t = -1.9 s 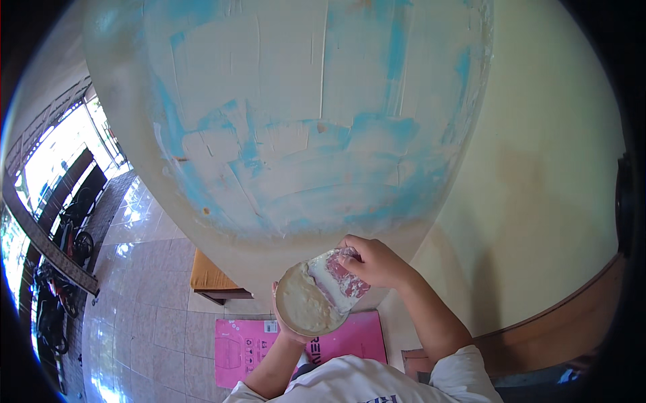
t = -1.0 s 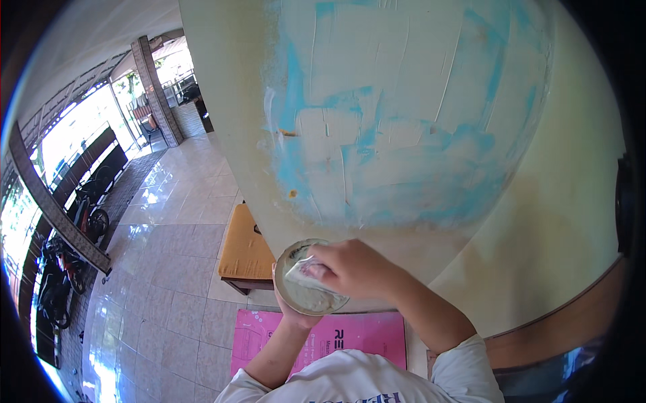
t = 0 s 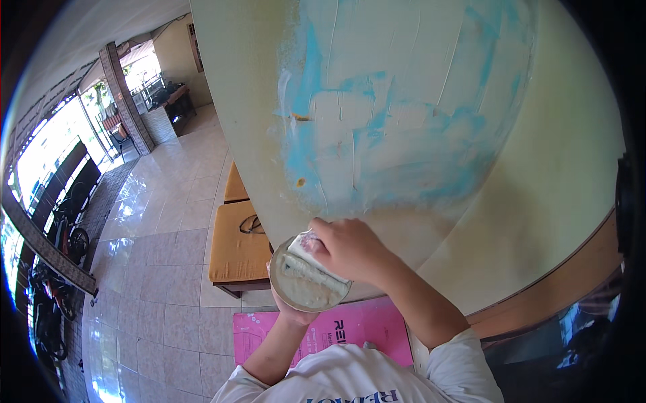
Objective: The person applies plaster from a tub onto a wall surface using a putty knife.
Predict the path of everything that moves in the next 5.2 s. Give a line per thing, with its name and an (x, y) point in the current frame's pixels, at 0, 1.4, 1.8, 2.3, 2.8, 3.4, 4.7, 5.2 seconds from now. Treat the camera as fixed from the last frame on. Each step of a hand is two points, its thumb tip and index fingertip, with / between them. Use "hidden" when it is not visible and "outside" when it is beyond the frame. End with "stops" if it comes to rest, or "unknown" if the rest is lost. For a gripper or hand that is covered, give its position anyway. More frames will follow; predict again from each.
round tub of plaster: (308, 275) (354, 270) (370, 266) (368, 264) (368, 268) (342, 272) (318, 273) (331, 277)
red plastic putty knife: (313, 251) (358, 243) (385, 210) (394, 222) (390, 243) (365, 242) (324, 244) (332, 251)
left hand: (267, 266)/(298, 244) (321, 260)/(346, 237) (332, 260)/(365, 230) (334, 264)/(353, 241) (331, 269)/(356, 241) (300, 266)/(330, 241) (286, 264)/(310, 243) (300, 266)/(324, 245)
right hand: (313, 247)/(319, 237) (359, 236)/(362, 225) (393, 206)/(393, 196) (401, 217)/(402, 206) (405, 230)/(401, 222) (387, 244)/(384, 231) (333, 250)/(331, 233) (342, 251)/(339, 235)

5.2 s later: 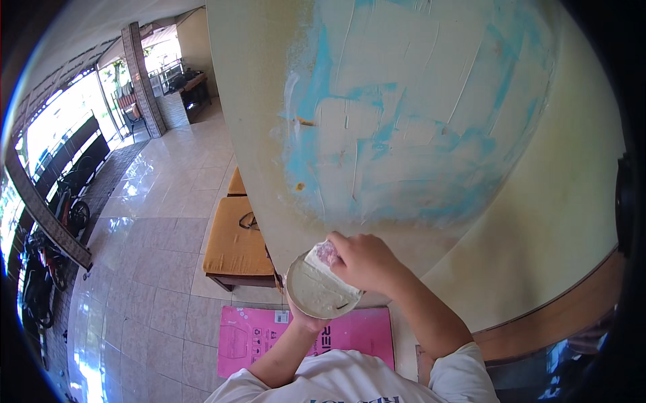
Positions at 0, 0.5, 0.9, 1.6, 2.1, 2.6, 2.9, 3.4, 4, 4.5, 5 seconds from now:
round tub of plaster: (323, 285) (326, 283) (332, 279) (352, 277) (360, 280) (367, 280) (359, 273) (335, 263) (298, 259) (281, 269) (294, 271)
red plastic putty knife: (327, 260) (328, 258) (333, 254) (352, 253) (373, 249) (372, 259) (389, 241) (387, 236) (422, 38) (372, 18) (369, 29)
left hand: (294, 270)/(320, 252) (296, 269)/(323, 251) (301, 267)/(326, 249) (317, 261)/(348, 241) (324, 266)/(354, 246) (335, 273)/(358, 252) (320, 268)/(347, 244) (300, 257)/(323, 233) (254, 250)/(291, 223) (245, 259)/(273, 244) (257, 261)/(285, 246)
right hand: (337, 261)/(336, 244) (336, 259)/(336, 241) (344, 257)/(342, 240) (366, 255)/(363, 237) (381, 254)/(381, 238) (382, 262)/(378, 246) (400, 239)/(401, 232) (400, 242)/(394, 232) (444, 79)/(436, 44) (392, 42)/(373, 20) (383, 49)/(367, 31)

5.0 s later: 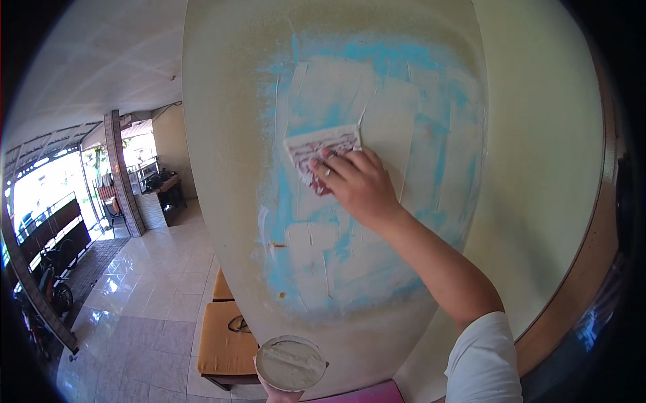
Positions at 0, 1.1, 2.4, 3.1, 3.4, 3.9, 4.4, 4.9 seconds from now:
round tub of plaster: (291, 364) (331, 359) (361, 361) (354, 369) (353, 378) (345, 383) (347, 377) (345, 377)
red plastic putty knife: (321, 155) (400, 73) (438, 147) (391, 283) (404, 290) (407, 298) (425, 267) (417, 313)
left hand: (256, 358)/(280, 344) (291, 348)/(313, 331) (332, 362)/(350, 342) (325, 365)/(347, 346) (324, 378)/(344, 357) (313, 381)/(336, 360) (320, 376)/(340, 356) (318, 372)/(341, 353)
right hand: (334, 170)/(319, 157) (403, 100)/(394, 87) (445, 165)/(448, 160) (398, 297)/(392, 285) (412, 302)/(405, 292) (405, 314)/(403, 299) (433, 271)/(428, 272) (425, 313)/(418, 315)

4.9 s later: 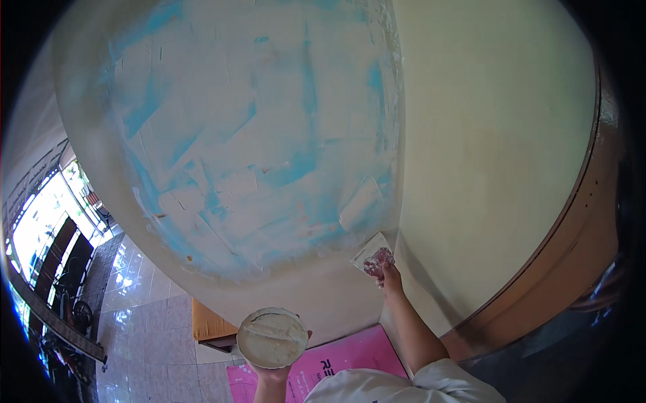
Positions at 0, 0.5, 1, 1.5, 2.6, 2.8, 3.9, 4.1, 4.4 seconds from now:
round tub of plaster: (273, 339) (274, 327) (248, 336) (224, 346) (249, 333) (262, 328) (280, 316) (272, 313) (257, 318)
red plastic putty knife: (374, 258) (305, 291) (273, 321) (225, 340) (253, 326) (271, 313) (315, 268) (316, 253) (302, 189)
left hand: (243, 334)/(268, 312) (241, 324)/(264, 302) (217, 330)/(238, 310) (199, 337)/(214, 320) (223, 322)/(242, 306) (237, 317)/(256, 297) (245, 313)/(271, 288) (237, 310)/(263, 285) (226, 313)/(255, 289)
right hand: (384, 259)/(378, 260) (323, 281)/(314, 267) (285, 309)/(276, 311) (249, 354)/(230, 339) (270, 339)/(258, 329) (288, 325)/(276, 315) (327, 270)/(327, 269) (328, 255)/(326, 255) (321, 188)/(332, 192)

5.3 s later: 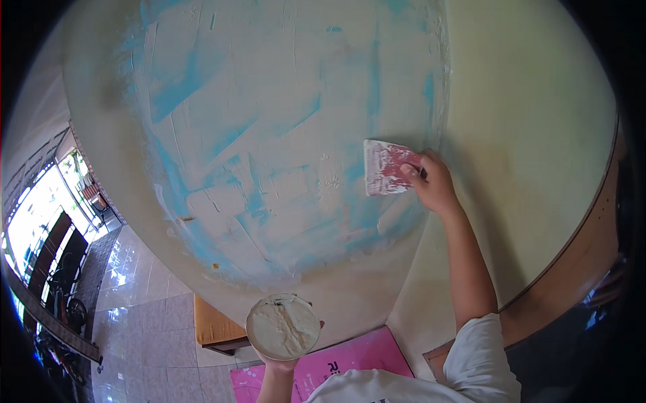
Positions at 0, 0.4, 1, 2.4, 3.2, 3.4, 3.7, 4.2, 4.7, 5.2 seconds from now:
round tub of plaster: (284, 326) (290, 322) hidden (299, 315) (297, 321) (296, 322) (294, 323) (292, 324) (305, 311) (326, 317)
red plastic putty knife: (389, 168) (374, 189) (344, 178) (397, 112) (313, 159) (365, 108) (396, 127) (406, 181) (322, 302) (329, 312)
right hand: (402, 166)/(409, 163) (388, 187)/(388, 178) (361, 174)/(353, 152) (387, 121)/(411, 98) (327, 156)/(334, 134) (351, 126)/(370, 105) (384, 140)/(405, 127) (398, 186)/(423, 173) (329, 301)/(329, 277) (338, 307)/(333, 291)

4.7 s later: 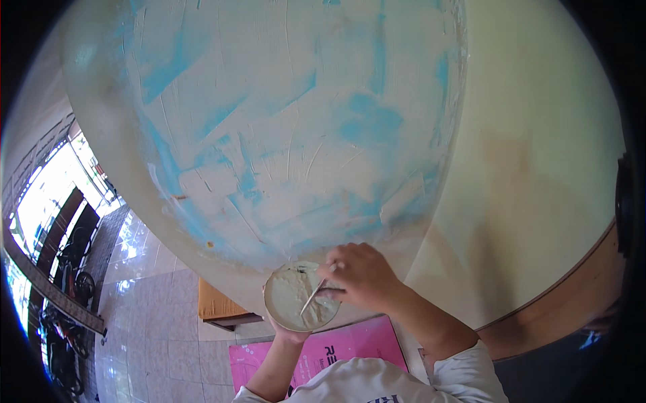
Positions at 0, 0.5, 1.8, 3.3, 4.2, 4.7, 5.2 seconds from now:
round tub of plaster: (302, 297) (323, 305) (288, 322) (298, 322) (297, 321) (297, 320) (270, 321)
red plastic putty knife: (317, 291) (325, 301) (366, 222) (368, 228) (362, 223) (357, 263) (308, 311)
left hand: (264, 287)/(292, 268) (286, 301)/(312, 278) (255, 315)/(287, 296) (266, 320)/(292, 297) (265, 318)/(294, 297) (264, 318)/(292, 296) (233, 317)/(259, 294)
right hand: (325, 290)/(327, 266) (336, 296)/(330, 280) (369, 222)/(394, 217) (371, 228)/(383, 232) (374, 228)/(370, 229) (365, 268)/(365, 267) (331, 309)/(321, 304)

